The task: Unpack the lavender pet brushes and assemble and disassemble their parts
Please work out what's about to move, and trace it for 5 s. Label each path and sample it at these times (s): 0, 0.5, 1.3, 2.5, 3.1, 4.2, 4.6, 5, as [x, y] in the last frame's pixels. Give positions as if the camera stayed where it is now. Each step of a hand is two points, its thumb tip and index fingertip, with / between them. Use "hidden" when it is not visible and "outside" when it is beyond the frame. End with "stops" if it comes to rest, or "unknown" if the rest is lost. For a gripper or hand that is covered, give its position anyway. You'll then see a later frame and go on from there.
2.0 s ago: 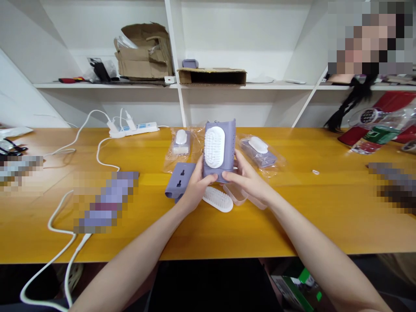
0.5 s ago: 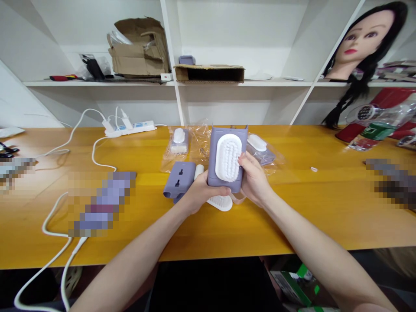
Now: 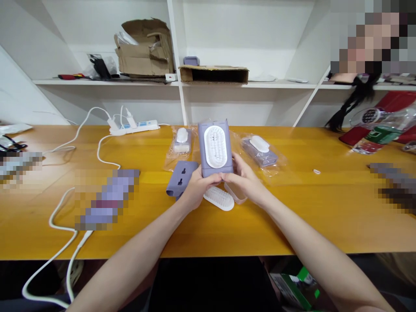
lavender pet brush with white bristle pad: [216, 149] [218, 150] [217, 150] [219, 146] [205, 162] [200, 172] [199, 174] [201, 166]
left hand: [223, 173]/[220, 165] [215, 166]/[213, 156] [230, 179]/[216, 162] [208, 159]/[217, 154] [192, 147]/[216, 151] [182, 157]/[211, 151] [182, 161]/[210, 158] [177, 148]/[212, 145]
right hand: [220, 174]/[219, 153] [219, 176]/[219, 149] [218, 176]/[221, 168] [222, 176]/[229, 172] [211, 193]/[226, 192] [210, 207]/[221, 201] [212, 208]/[223, 203] [211, 196]/[225, 195]

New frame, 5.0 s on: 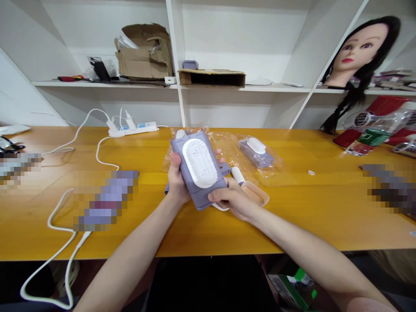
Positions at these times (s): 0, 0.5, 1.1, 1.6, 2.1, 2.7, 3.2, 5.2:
lavender pet brush with white bristle pad: [199, 167] [206, 163] [202, 166] [212, 157] [216, 150] [207, 149] [209, 153] [213, 150]
left hand: [176, 150]/[210, 147] [190, 154]/[218, 154] [192, 158]/[211, 157] [193, 158]/[210, 153] [217, 175]/[210, 158] [210, 171]/[204, 159] [216, 179]/[206, 161] [222, 176]/[208, 156]
right hand: [209, 196]/[221, 195] [209, 193]/[224, 193] [207, 196]/[222, 197] [212, 186]/[221, 182] [223, 165]/[221, 167] [215, 181]/[220, 156] [223, 179]/[221, 170] [221, 179]/[215, 166]

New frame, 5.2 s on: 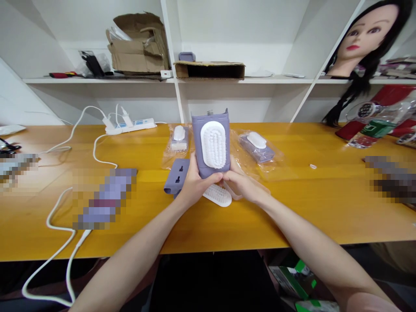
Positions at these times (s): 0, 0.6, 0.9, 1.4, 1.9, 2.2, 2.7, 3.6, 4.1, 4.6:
lavender pet brush with white bristle pad: [212, 146] [220, 149] [241, 167] [245, 166] [242, 167] [244, 167] [240, 162] [234, 161] stops
left hand: [221, 172]/[207, 152] [226, 178]/[217, 159] [240, 199]/[235, 170] [232, 195]/[233, 177] [231, 196]/[230, 178] [238, 201]/[236, 178] [240, 196]/[233, 181] [239, 193]/[236, 184] [236, 193]/[231, 183] [234, 189]/[228, 179]
right hand: [220, 174]/[214, 161] [239, 146]/[224, 144] [265, 136]/[233, 139] [268, 140]/[237, 135] [263, 141]/[237, 133] [264, 141]/[236, 134] [256, 132]/[228, 130] [249, 125]/[222, 127] [251, 125]/[220, 129] [254, 124]/[219, 129]

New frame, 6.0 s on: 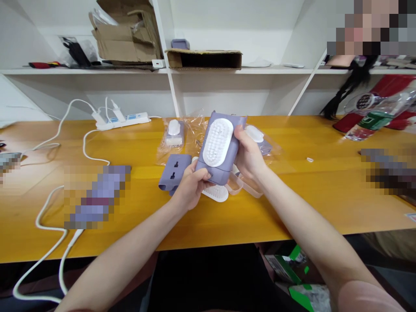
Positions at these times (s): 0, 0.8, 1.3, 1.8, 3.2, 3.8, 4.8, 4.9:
lavender pet brush with white bristle pad: [219, 146] [217, 145] [226, 152] [224, 147] [208, 145] [199, 156] [199, 153] [206, 146]
left hand: [211, 176]/[206, 168] [211, 175]/[205, 167] [216, 181]/[211, 176] [214, 176]/[214, 162] [210, 158]/[210, 153] [191, 146]/[214, 147] [182, 140]/[204, 139] [179, 138]/[204, 137]
right hand: [239, 122]/[219, 123] [216, 172]/[216, 152] [238, 122]/[218, 126] unknown

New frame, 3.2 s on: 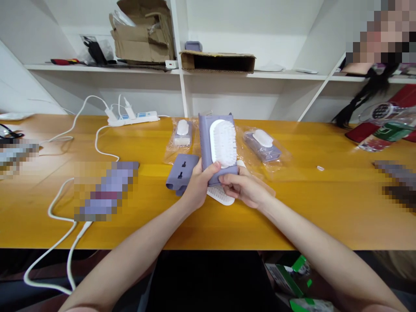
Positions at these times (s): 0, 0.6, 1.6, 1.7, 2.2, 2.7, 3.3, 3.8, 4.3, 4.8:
lavender pet brush with white bristle pad: [219, 147] [210, 158] [210, 155] [218, 148] [222, 146] [218, 148] [225, 150] [229, 151] [242, 159] [246, 159]
left hand: [220, 160]/[219, 156] [204, 148]/[225, 150] [195, 141]/[215, 142] [192, 139]/[214, 139] [226, 162]/[223, 154] [220, 156]/[217, 151] [227, 167]/[222, 152] [233, 181]/[220, 152] [247, 194]/[229, 160] [246, 193]/[230, 164]
right hand: [219, 180]/[228, 181] [217, 187]/[233, 188] [216, 187]/[235, 188] [224, 176]/[240, 179] [220, 169]/[237, 176] [216, 178]/[229, 180] [236, 160]/[232, 159] [228, 167]/[234, 158] [243, 152]/[241, 142] [251, 145]/[244, 140]

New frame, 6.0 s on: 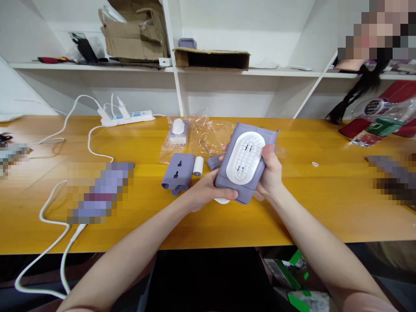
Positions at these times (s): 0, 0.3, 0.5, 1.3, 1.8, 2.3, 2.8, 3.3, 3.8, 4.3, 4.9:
lavender pet brush with white bristle pad: [246, 161] [248, 162] [250, 162] [204, 141] [199, 137] [208, 133] [214, 130] [216, 136] stops
lavender pet brush in clear plastic bag: [261, 142] [261, 142] [261, 142] [261, 142] [261, 142] [261, 142] [261, 142] [261, 142] [261, 142] [261, 142] [269, 136]
left hand: [240, 196]/[239, 176] [244, 198]/[239, 180] [246, 198]/[238, 182] [210, 151]/[206, 156] [197, 141]/[196, 143] [204, 135]/[202, 130] [204, 129]/[207, 125] [205, 132]/[204, 130] [223, 161]/[220, 152] [227, 172]/[231, 169] [229, 176]/[234, 175]
right hand: [267, 141]/[231, 141] [267, 144]/[232, 141] [273, 142]/[234, 140] [256, 134]/[250, 144] [271, 167]/[274, 167] [262, 163]/[266, 167] [261, 164]/[265, 161] [259, 162]/[264, 163] [269, 161]/[275, 159] [265, 141]/[284, 135] [268, 144]/[278, 142]

